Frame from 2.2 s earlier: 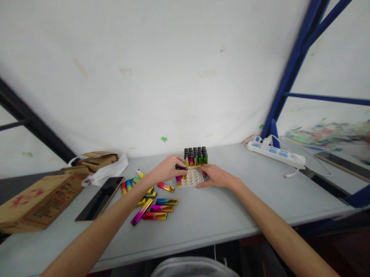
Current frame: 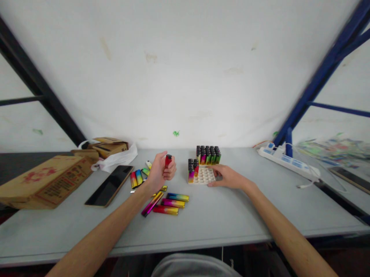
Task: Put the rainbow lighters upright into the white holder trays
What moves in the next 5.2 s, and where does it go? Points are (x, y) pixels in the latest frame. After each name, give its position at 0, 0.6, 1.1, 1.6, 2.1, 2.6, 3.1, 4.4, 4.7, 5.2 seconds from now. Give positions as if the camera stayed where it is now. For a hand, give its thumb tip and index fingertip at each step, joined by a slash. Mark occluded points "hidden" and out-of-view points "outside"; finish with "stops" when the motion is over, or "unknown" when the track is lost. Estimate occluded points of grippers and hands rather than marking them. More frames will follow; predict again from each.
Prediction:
red-gold lighter: (168, 162) (169, 163) (171, 165) (174, 163) (200, 167) (197, 172) stops
magenta-gold lighter: (152, 204) (152, 204) (152, 204) (152, 204) (152, 204) (152, 204) (152, 204) (172, 162) (171, 168) (181, 165)
left hand: (171, 152)/(168, 167) (179, 159)/(171, 168) (179, 165)/(172, 170) (178, 155)/(181, 158) (204, 165)/(201, 161) (201, 171)/(196, 170) (186, 172)/(185, 168) (176, 153)/(174, 166) (176, 161)/(172, 171) (187, 156)/(188, 161)

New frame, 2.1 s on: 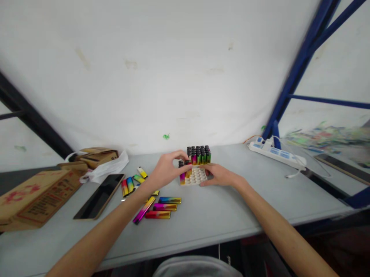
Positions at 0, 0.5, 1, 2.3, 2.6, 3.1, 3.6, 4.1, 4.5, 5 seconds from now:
magenta-gold lighter: (144, 211) (144, 211) (144, 211) (161, 166) (160, 172) (169, 169) (188, 175) stops
silver-gold lighter: (142, 172) (142, 172) (142, 172) (142, 172) (142, 172) (142, 172) (142, 172) (142, 172) (142, 172) (150, 158)
left hand: (192, 166)/(189, 163) (191, 172)/(186, 171) (176, 175)/(175, 171) (164, 157)/(163, 170) (164, 165)/(162, 176) (173, 160)/(176, 163) (190, 174)/(191, 172) (191, 177)/(194, 168) (144, 161)/(141, 159) (156, 153)/(154, 156)

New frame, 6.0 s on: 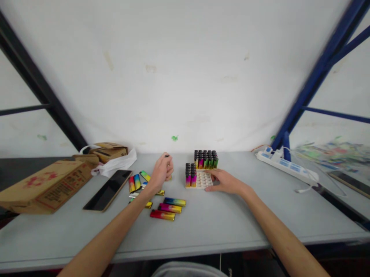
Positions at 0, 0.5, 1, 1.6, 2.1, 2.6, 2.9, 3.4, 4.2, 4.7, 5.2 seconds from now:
silver-gold lighter: (167, 159) (202, 159) (198, 168) (198, 170) (198, 170) (198, 170) (198, 170) (198, 170) hidden hidden hidden
green-gold lighter: hidden hidden hidden (162, 177) (166, 153) (168, 166) (166, 166) (179, 165) (199, 169) stops
left hand: (174, 157)/(169, 162) (210, 153)/(206, 154) (200, 169)/(199, 167) (160, 180)/(160, 176) (171, 149)/(169, 151) (168, 158)/(170, 169) (168, 161)/(167, 170) (184, 154)/(183, 158) (201, 169)/(201, 168) (202, 169)/(205, 160) (172, 215)/(182, 200)

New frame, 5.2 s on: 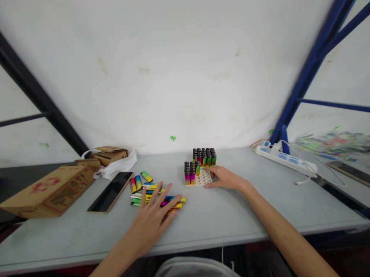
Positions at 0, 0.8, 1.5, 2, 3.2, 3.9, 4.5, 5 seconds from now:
blue-gold lighter: hidden hidden hidden (170, 168) (170, 168) (170, 168) (184, 154) (197, 170)
magenta-gold lighter: (171, 205) (168, 181) (174, 181) stops
red-gold lighter: (165, 212) (168, 205) (171, 198) stops
red-gold lighter: (133, 185) (141, 179) (151, 174) stops
blue-gold lighter: (139, 182) (146, 180) (155, 175) stops
green-gold lighter: (140, 203) hidden hidden (154, 201) stops
blue-gold lighter: (154, 192) (136, 195) (141, 194) stops
green-gold lighter: hidden (158, 174) (170, 167) stops
left hand: (173, 213)/(182, 198) (167, 185)/(166, 175) (178, 181)/(177, 179) (180, 171)/(177, 172) (172, 161)/(172, 172) (174, 164)/(172, 172) (192, 147)/(192, 150) (199, 166)/(201, 167)

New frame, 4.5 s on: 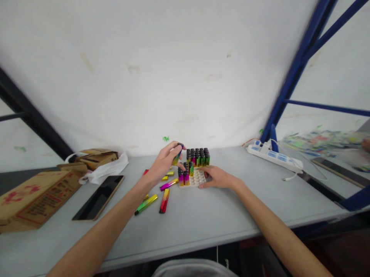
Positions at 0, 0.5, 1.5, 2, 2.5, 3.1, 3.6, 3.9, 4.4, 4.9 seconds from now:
blue-gold lighter: (177, 155) (192, 171) (192, 172) (192, 172) (192, 172) (192, 172) (192, 172) hidden hidden hidden
magenta-gold lighter: (169, 184) (169, 184) (169, 184) (168, 180) (164, 168) (162, 172) (170, 167) (195, 172) (192, 176) (192, 176)
left hand: (185, 147)/(186, 151) (193, 167)/(195, 167) (173, 174)/(170, 176) (165, 181)/(164, 179) (168, 161)/(168, 169) (170, 169)/(165, 178) (176, 162)/(175, 170) (198, 167)/(197, 167) (195, 171)/(196, 171) (195, 173)/(196, 174)

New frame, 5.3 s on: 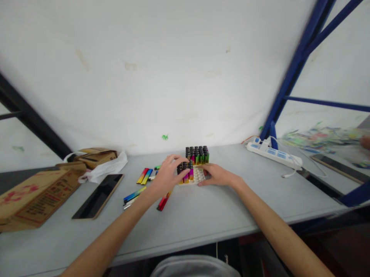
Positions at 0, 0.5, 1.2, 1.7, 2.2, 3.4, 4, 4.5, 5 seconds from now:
red-gold lighter: (164, 200) (168, 201) (167, 173) (167, 175) (168, 175) (191, 175) stops
red-gold lighter: (142, 175) (142, 175) (142, 175) (142, 175) (142, 175) hidden (143, 176) (146, 171) (145, 165)
green-gold lighter: (144, 203) (144, 203) (144, 203) (144, 203) (144, 203) (144, 203) (144, 203) (159, 194) (159, 193)
silver-gold lighter: (135, 201) (135, 201) (135, 201) (135, 201) (135, 201) (135, 201) (135, 201) (152, 190) (153, 190)
blue-gold lighter: (134, 195) (134, 195) (134, 195) (134, 195) (134, 195) hidden (137, 196) (142, 192) (147, 188)
left hand: (188, 169)/(188, 164) (165, 206)/(163, 208) (172, 161)/(174, 159) (179, 173)/(175, 174) (180, 173)/(168, 172) (192, 174)/(194, 172) (149, 179)/(150, 166) (153, 175)/(155, 167) (153, 166)/(149, 164)

